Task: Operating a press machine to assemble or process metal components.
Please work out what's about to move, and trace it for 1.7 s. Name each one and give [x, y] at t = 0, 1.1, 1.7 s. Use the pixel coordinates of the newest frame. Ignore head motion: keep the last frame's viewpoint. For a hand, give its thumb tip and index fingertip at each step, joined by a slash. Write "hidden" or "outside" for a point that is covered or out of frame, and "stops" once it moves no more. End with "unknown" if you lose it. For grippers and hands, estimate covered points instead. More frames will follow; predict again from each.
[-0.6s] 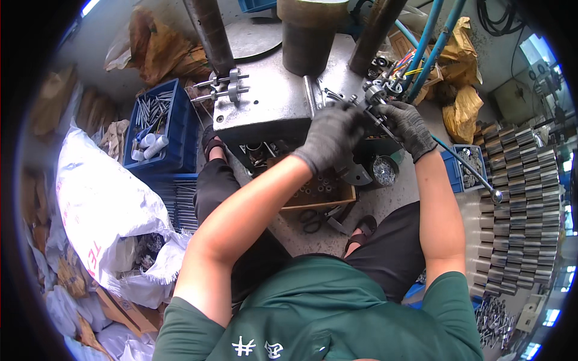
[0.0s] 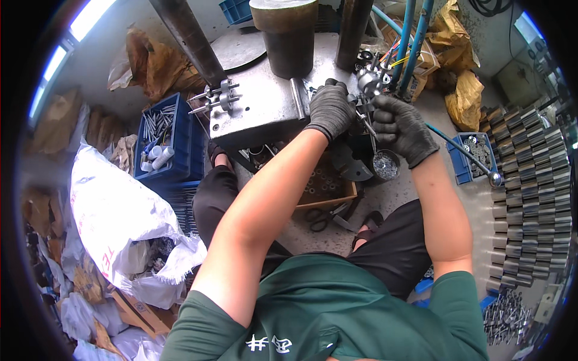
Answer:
metal disc assembly with rods: [368, 82] [418, 95] [316, 163]
left hand: [351, 103]/[342, 95] [360, 100]/[350, 86] [310, 164]/[313, 140]
right hand: [379, 96]/[382, 102] [404, 118]/[400, 102] [330, 173]/[323, 169]

